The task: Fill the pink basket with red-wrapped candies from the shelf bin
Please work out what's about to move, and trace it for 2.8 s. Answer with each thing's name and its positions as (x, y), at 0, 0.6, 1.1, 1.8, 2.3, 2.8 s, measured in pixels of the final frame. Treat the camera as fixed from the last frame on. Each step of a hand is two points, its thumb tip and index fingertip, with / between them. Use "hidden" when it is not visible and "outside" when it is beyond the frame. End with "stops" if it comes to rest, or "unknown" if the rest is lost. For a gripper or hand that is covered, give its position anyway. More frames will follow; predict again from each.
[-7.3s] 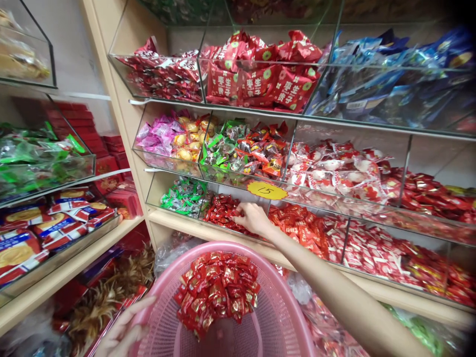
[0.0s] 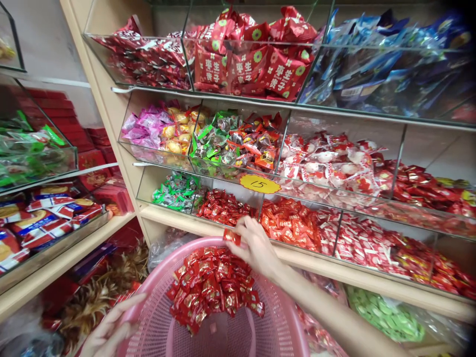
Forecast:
red-wrapped candy: (232, 237) (252, 299) (251, 302) hidden hidden hidden
right hand: (228, 241)/(230, 237) (257, 327)/(253, 314) (252, 309)/(252, 298) (254, 296)/(254, 290) (256, 294)/(252, 284) (256, 294)/(252, 286)

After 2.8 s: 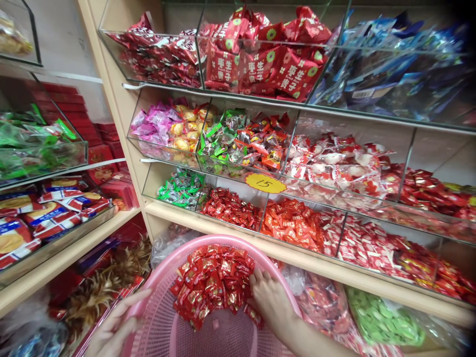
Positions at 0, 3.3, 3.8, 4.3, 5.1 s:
right hand: (259, 291)/(255, 283) (249, 220)/(242, 216) (247, 221)/(241, 216) (246, 223)/(244, 216) (262, 295)/(257, 287)

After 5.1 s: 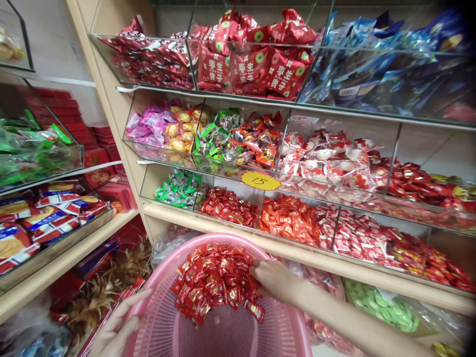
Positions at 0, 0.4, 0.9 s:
right hand: (260, 289)/(256, 282) (258, 279)/(256, 283) (261, 278)/(257, 278)

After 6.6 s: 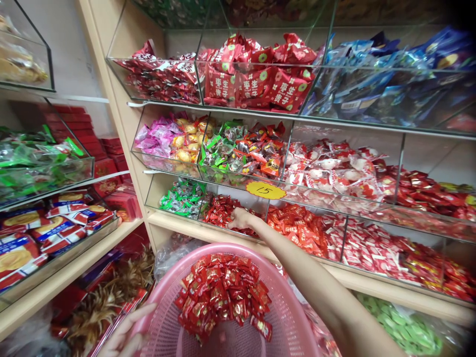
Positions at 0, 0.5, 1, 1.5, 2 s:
pink plastic basket: hidden (225, 322) (224, 328) stops
small handful of red-wrapped candies: hidden (237, 213) (237, 302) (229, 331) (248, 311)
right hand: (229, 228)/(233, 226) (233, 220)/(243, 220) (238, 326)/(241, 313) (237, 352)/(233, 331) (253, 327)/(252, 317)

